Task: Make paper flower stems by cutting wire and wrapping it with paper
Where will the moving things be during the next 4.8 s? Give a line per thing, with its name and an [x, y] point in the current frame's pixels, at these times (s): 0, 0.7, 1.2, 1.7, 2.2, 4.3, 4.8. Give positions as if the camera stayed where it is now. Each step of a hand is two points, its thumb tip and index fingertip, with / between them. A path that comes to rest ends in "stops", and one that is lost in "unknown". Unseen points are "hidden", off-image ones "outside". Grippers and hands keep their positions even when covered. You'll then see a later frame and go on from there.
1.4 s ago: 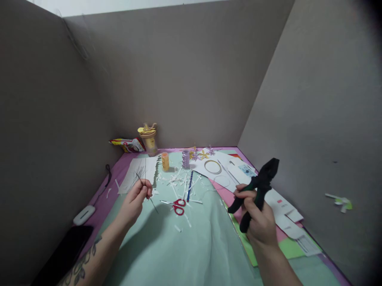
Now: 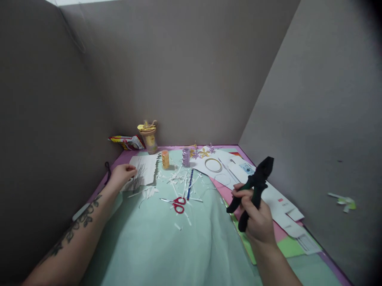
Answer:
black pliers with green handles: [255, 184] [254, 184] [260, 186] [269, 182] [266, 185] [234, 140] [236, 137]
bundle of cut wires: [138, 175] [139, 169] [136, 170] [132, 173] [128, 175] hidden hidden
right hand: [242, 195]/[237, 195] [241, 196]/[234, 196] [244, 196]/[237, 196] [251, 195]/[243, 195] [250, 193]/[244, 193] [242, 145]/[241, 144] [241, 136]/[238, 138]

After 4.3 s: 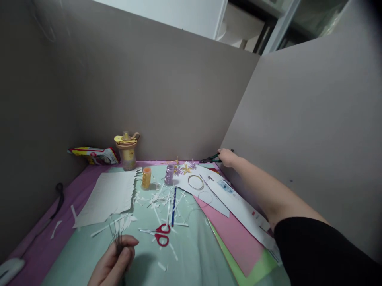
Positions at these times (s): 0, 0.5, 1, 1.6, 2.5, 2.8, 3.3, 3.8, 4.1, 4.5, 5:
bundle of cut wires: hidden hidden [118, 238] [127, 252] [150, 237] [139, 243] [140, 244] [143, 247] [141, 244] stops
right hand: [220, 163]/[219, 162] [219, 154]/[216, 156] [210, 154]/[207, 151] [131, 256]/[131, 252] [151, 226]/[149, 231] [140, 251]/[135, 250] [142, 253]/[138, 253] [144, 231]/[144, 228] [146, 229]/[148, 230] stops

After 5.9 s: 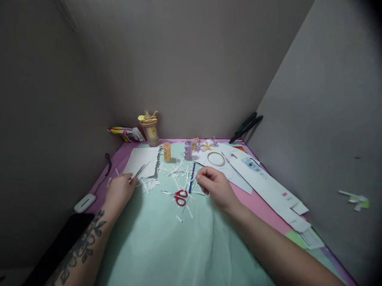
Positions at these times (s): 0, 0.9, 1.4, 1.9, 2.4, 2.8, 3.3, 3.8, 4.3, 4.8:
bundle of cut wires: [135, 176] [135, 172] [126, 175] stops
single thin wire: [190, 197] [188, 207] [187, 209] [187, 210] [188, 209] [188, 209] [187, 212] [183, 215] [183, 215] [189, 203]
white paper flower cutout: [150, 184] [150, 184] [153, 183] [165, 184] stops
left hand: [139, 178]/[138, 180] [137, 178]/[143, 177] [140, 187]/[148, 184] [131, 186]/[134, 183] [143, 184]/[146, 184] [148, 184]/[154, 182] [138, 197]/[145, 187] [132, 201]/[140, 191] [117, 192]/[113, 191] [192, 209]/[187, 206]
right hand: [194, 176]/[197, 180] [194, 189]/[196, 192] [193, 191]/[195, 193] [192, 191]/[195, 194] [193, 191]/[195, 194] [193, 191]/[195, 194] [192, 191]/[195, 195] [188, 196]/[191, 199] [189, 196]/[191, 199] [186, 198]/[188, 202]

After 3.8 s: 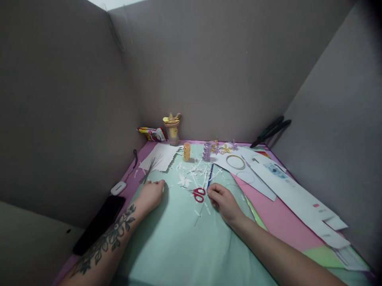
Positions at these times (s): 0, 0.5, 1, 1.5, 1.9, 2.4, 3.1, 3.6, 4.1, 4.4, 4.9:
single thin wire: [202, 209] [202, 208] [209, 198] [176, 181] [179, 179] [183, 177] [212, 212] [238, 245] [238, 245] hidden hidden
small red scissors: [197, 194] [197, 194] [197, 194] [197, 193] [196, 194] [272, 183] [233, 210] [237, 213] [229, 200] [222, 196] [214, 197]
left hand: [156, 192]/[162, 184] [144, 182]/[139, 181] [212, 203]/[207, 200] [175, 180]/[175, 175] [167, 178]/[166, 173] [184, 181]/[186, 181] [227, 227]/[228, 236] [215, 243]/[227, 242] [216, 242]/[231, 240] [227, 233]/[240, 238] [216, 198]/[220, 194]
right hand: [207, 192]/[210, 196] [208, 192]/[210, 195] [206, 193]/[208, 196] [200, 194]/[199, 192] [202, 195]/[200, 197] [270, 185]/[265, 188] [239, 215]/[229, 204] [242, 217]/[235, 213] [235, 202]/[230, 202] [227, 196]/[219, 193] [222, 189]/[214, 186]

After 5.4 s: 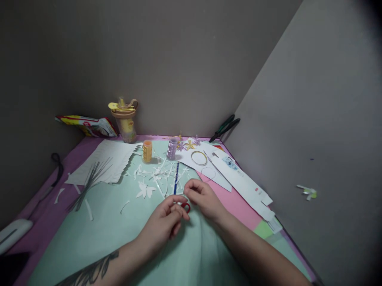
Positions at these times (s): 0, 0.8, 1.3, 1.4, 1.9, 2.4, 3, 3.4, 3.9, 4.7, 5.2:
thin roll of tape: [199, 158] [199, 158] [197, 158] [196, 156] [195, 142] [185, 131] [189, 137] [183, 136] [183, 133] [199, 141] [217, 146]
strip of white tape: hidden hidden hidden hidden hidden hidden hidden hidden [198, 131] [228, 103] [201, 123]
left hand: [185, 208]/[187, 204] [165, 186]/[164, 187] [194, 247]/[192, 248] [194, 245]/[192, 245] [179, 127]/[179, 129] [184, 140]/[183, 146] [186, 148]/[185, 152] [182, 145]/[183, 145] [178, 141]/[179, 142] [186, 139]/[184, 143] [183, 138]/[183, 133]
right hand: [184, 191]/[186, 194] [216, 170]/[215, 171] [197, 163]/[196, 164] [198, 160]/[197, 163] [215, 124]/[212, 133] [206, 130]/[202, 124] [202, 135]/[198, 135] [209, 138]/[205, 139] [213, 135]/[212, 138] [209, 135]/[215, 111] [212, 144]/[208, 138]

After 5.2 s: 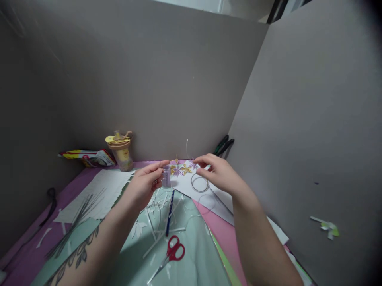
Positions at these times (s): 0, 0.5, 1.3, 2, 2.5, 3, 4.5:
strip of white tape: [187, 151] [182, 174] [177, 174] [177, 176] [178, 177] [177, 174] [165, 168]
left hand: [166, 169]/[170, 162] [165, 168]/[169, 168] [174, 177]/[176, 178] [173, 180]/[176, 177] [173, 180]/[178, 179] [172, 181]/[178, 181] [172, 183]/[176, 183]
right hand: [199, 172]/[195, 166] [200, 175]/[203, 175] [183, 176]/[180, 177] [182, 176]/[184, 178] [183, 176]/[184, 179] [182, 173]/[179, 173] [181, 176]/[179, 179]

